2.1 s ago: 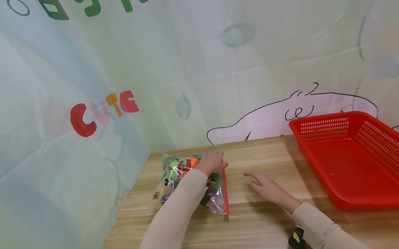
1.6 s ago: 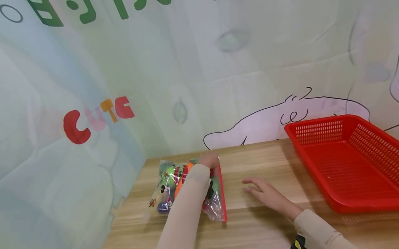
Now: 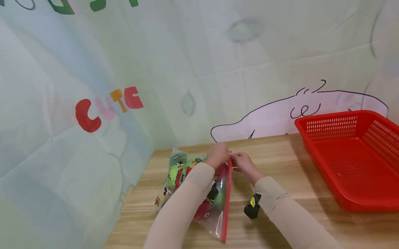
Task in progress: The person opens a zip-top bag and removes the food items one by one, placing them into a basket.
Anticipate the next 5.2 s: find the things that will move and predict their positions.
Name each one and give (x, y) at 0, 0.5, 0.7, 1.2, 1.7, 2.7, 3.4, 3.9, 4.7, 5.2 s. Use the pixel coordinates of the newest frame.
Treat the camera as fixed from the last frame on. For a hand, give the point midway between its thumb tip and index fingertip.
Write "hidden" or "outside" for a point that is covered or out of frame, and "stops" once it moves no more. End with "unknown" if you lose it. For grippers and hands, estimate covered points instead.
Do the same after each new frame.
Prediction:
left hand: (218, 155) (221, 158) (221, 156) (220, 155) (219, 152) (220, 151) (219, 151) (219, 151) (218, 153) (228, 158)
right hand: (222, 155) (223, 158) (224, 159) (223, 164) (222, 173) (223, 191) (224, 216) (225, 223) (225, 212) (225, 213)

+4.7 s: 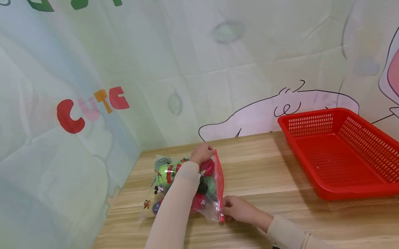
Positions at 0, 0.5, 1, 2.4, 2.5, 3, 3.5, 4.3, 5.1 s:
red toy bell pepper: (207, 167) (207, 167) (207, 167) (207, 167) (207, 167) (209, 170) (212, 172) (221, 171) (235, 172)
left hand: (206, 152) (216, 156) (212, 177) (203, 175) stops
right hand: (212, 209) (213, 209) (214, 211) (216, 174) (214, 172) (203, 173) (203, 173) (218, 170) (230, 161)

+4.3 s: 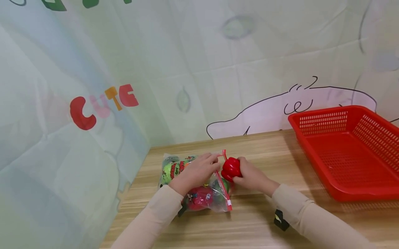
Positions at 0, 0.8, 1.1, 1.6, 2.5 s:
red toy bell pepper: (232, 169) (246, 170) (251, 168) (258, 155) (302, 135)
right hand: (226, 168) (238, 159) (243, 157) (251, 146) (287, 130)

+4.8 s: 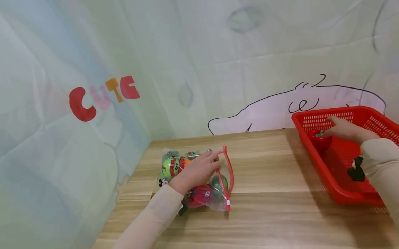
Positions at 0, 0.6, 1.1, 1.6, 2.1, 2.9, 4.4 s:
green toy avocado: (219, 184) (219, 184) (219, 184) (219, 184) (221, 182) (225, 181) (278, 135)

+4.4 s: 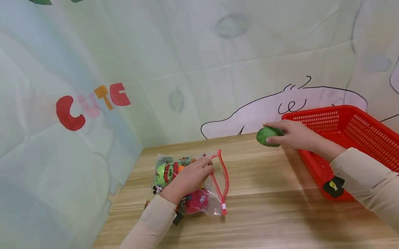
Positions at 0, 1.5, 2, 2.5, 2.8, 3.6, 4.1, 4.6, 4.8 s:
green toy avocado: (270, 136) hidden hidden (332, 147) stops

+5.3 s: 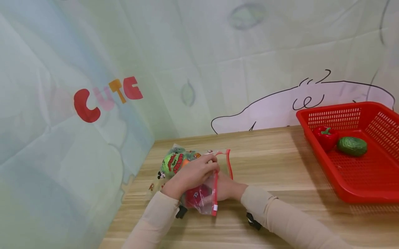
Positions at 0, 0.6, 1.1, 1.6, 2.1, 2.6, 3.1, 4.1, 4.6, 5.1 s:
red toy bell pepper: (199, 194) (204, 189) (220, 184) (233, 178) (247, 173) (273, 154) (309, 137) (336, 148) (334, 151) (335, 153)
right hand: (190, 188) (199, 189) (212, 180) (222, 173) (239, 168) (259, 150) (296, 136) (323, 146) (320, 149) (326, 128)

